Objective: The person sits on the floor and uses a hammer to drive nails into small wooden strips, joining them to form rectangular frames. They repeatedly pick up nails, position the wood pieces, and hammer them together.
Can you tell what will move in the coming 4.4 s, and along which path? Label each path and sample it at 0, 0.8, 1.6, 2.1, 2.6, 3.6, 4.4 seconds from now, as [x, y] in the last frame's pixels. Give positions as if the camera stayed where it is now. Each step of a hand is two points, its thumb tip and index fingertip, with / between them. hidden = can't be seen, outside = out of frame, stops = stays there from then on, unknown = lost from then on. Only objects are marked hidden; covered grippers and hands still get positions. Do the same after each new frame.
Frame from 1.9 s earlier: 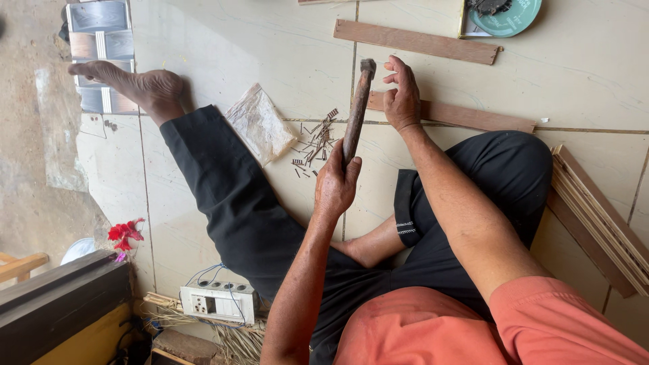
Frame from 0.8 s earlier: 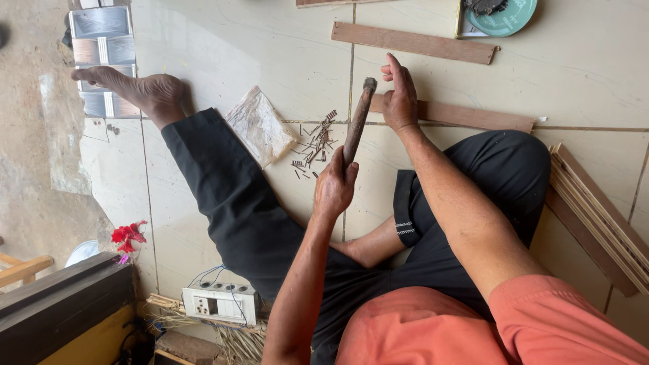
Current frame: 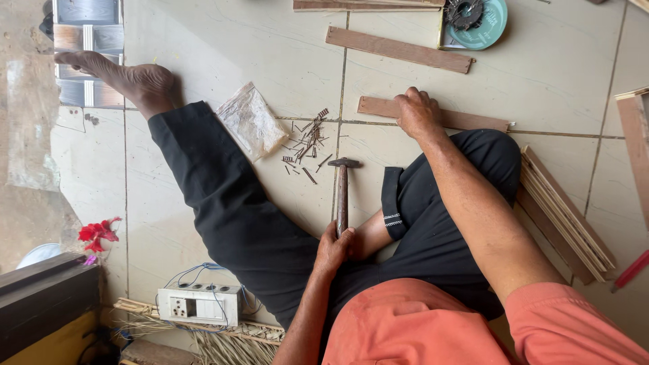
hammer with wooden handle: [343, 201] [333, 198] [315, 215] [293, 233] stops
long wooden strip with nails: [434, 116] [434, 98] [428, 155] [448, 170] [500, 206] [494, 218] [497, 207]
plain wooden strip: hidden [427, 103] [421, 152] [377, 168] [383, 176] [400, 175] [416, 174]
left hand: [352, 227]/[347, 230] [344, 225]/[341, 230] [380, 172]/[362, 136] [374, 192]/[355, 154] [393, 195]/[380, 154] [412, 190]/[402, 147] [431, 186]/[420, 142]
right hand: [399, 120]/[395, 98] [393, 104]/[386, 104] [413, 165]/[388, 136] [440, 171]/[419, 124] [473, 195]/[433, 156] [416, 194]/[410, 148] [431, 186]/[425, 148]

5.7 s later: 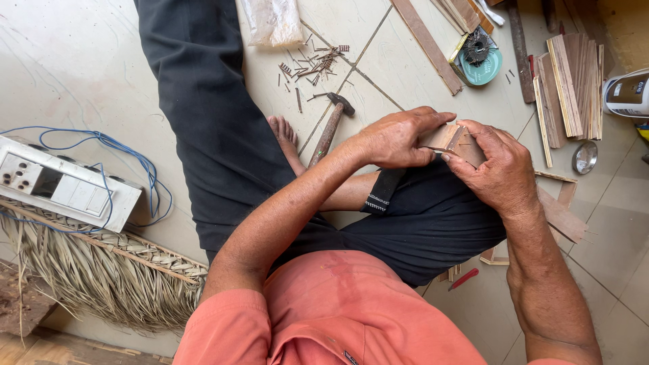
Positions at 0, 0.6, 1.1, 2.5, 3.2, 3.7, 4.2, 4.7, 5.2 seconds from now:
long wooden strip with nails: [512, 184] [516, 188] [517, 188] [517, 191] [517, 192] stops
plain wooden strip: [431, 140] [428, 142] [436, 140] [416, 143] [412, 143] [412, 139] [413, 139] [411, 140] [410, 135]
left hand: [429, 158]/[450, 115] [454, 133]/[454, 127] [456, 139]/[458, 125] [455, 136]/[454, 134] [454, 139]/[452, 138] [453, 141]/[454, 133] [452, 141]/[454, 132] [450, 143]/[453, 133] [357, 129]/[350, 98]

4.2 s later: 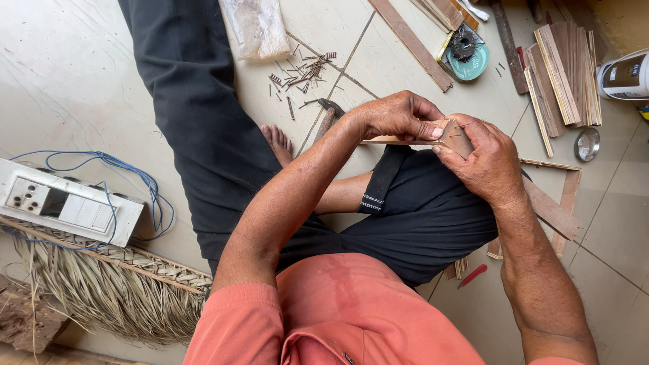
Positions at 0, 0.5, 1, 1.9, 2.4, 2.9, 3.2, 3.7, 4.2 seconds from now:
hammer with wooden handle: [324, 125] [324, 125] [321, 141] [396, 149] [410, 173] [412, 163] [378, 155] [444, 79] [451, 74]
long wooden strip with nails: [511, 182] [508, 185] [512, 185] [499, 185] [500, 187] [497, 187] [497, 186] [505, 183] [511, 187]
plain wooden strip: [403, 137] [401, 138] [398, 133] [399, 135] [399, 141] [405, 137] [408, 134] [414, 129] [422, 138]
left hand: [441, 136]/[443, 128] [439, 138]/[443, 128] [350, 132]/[341, 103] [363, 204]/[356, 155] [378, 217]/[368, 173] [395, 224]/[382, 180] [372, 236]/[361, 186] [411, 138]/[403, 105] [431, 156]/[430, 112]
right hand: [435, 150]/[450, 119] [434, 153]/[449, 120] [429, 150]/[445, 118] [401, 146]/[418, 109] [402, 143]/[416, 109] [407, 142]/[413, 130] [400, 143]/[414, 113] [423, 152]/[437, 121] [439, 159]/[452, 124]

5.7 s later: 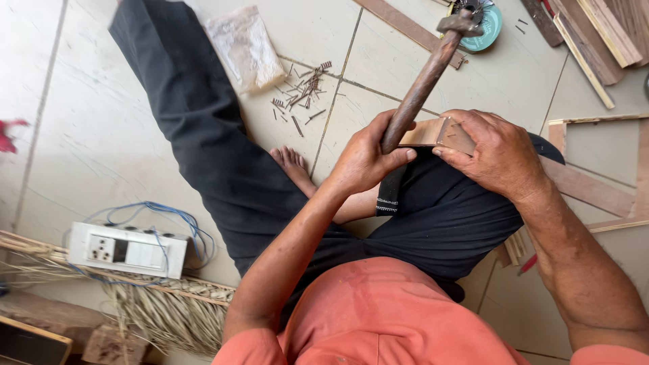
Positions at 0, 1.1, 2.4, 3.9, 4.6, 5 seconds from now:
hammer with wooden handle: [426, 83] [439, 74] [423, 179] [408, 189] [381, 189] [349, 132]
long wooden strip with nails: [542, 170] [538, 172] [532, 173] [526, 173] [524, 173] [529, 176]
plain wooden strip: [419, 134] [428, 130] hidden hidden hidden [402, 139]
left hand: [420, 155]/[408, 111] [433, 146]/[423, 102] [407, 244]/[395, 214] [391, 242]/[384, 221] [366, 239]/[362, 221] [360, 184]/[349, 158]
right hand: [437, 153]/[451, 115] [436, 147]/[449, 113] [409, 143]/[421, 113] [405, 145]/[417, 113] [410, 142]/[420, 122] [414, 149]/[428, 113]

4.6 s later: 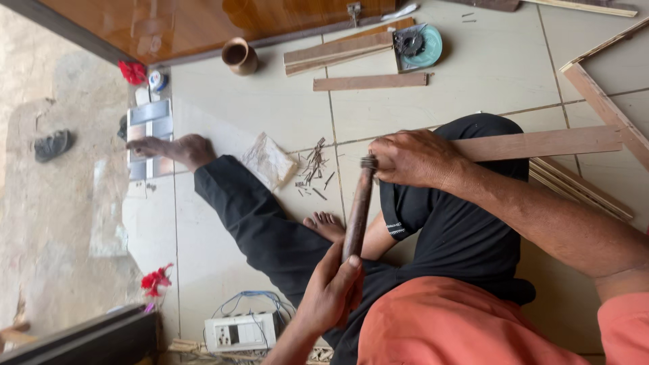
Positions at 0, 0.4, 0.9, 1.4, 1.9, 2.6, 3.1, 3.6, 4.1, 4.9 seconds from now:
hammer with wooden handle: [358, 219] [331, 186] [389, 103] [386, 110] [370, 116] [373, 117] [349, 120] [352, 119] [350, 124] [335, 130]
long wooden strip with nails: [497, 147] [493, 149] [477, 154] [464, 151] [458, 151] [452, 151] [435, 140] [459, 126] [456, 134] [454, 134]
plain wooden strip: hidden [373, 172] [378, 170] [399, 170] [392, 172] [387, 179] [366, 174] [373, 174] [370, 172] [362, 169]
left hand: [352, 262]/[361, 250] [354, 221]/[345, 203] [410, 152]/[403, 123] [402, 158]/[404, 129] [392, 161]/[393, 133] [390, 169]/[393, 144] [374, 161]/[376, 136] [375, 163]/[375, 139] [371, 162]/[373, 139] [359, 158]/[357, 141]
right hand: [380, 171]/[383, 153] [386, 174]/[382, 144] [421, 169]/[412, 132] [412, 178]/[401, 146] [405, 180]/[390, 150] [401, 189]/[388, 158] [385, 185]/[366, 151] [402, 178]/[374, 149] [389, 183]/[373, 152] [375, 179]/[361, 149]

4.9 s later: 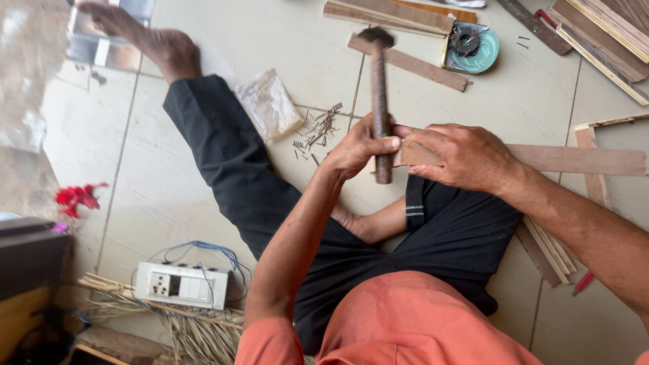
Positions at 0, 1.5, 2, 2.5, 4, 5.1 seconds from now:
hammer with wooden handle: [380, 103] [386, 196] [371, 199] [339, 207] [350, 225] [322, 201]
long wooden strip with nails: [523, 158] [528, 161] [531, 164] [530, 165] [532, 176] [534, 182]
left hand: [399, 144]/[395, 124] [390, 232]/[378, 217] [372, 250]/[369, 218] [373, 269]/[377, 230] [389, 254]/[380, 231] [312, 223]/[346, 225]
right hand: [412, 174]/[408, 136] [399, 176]/[402, 145] [401, 177]/[401, 147] [400, 179]/[405, 150] [404, 184]/[408, 154] [409, 191]/[411, 155]

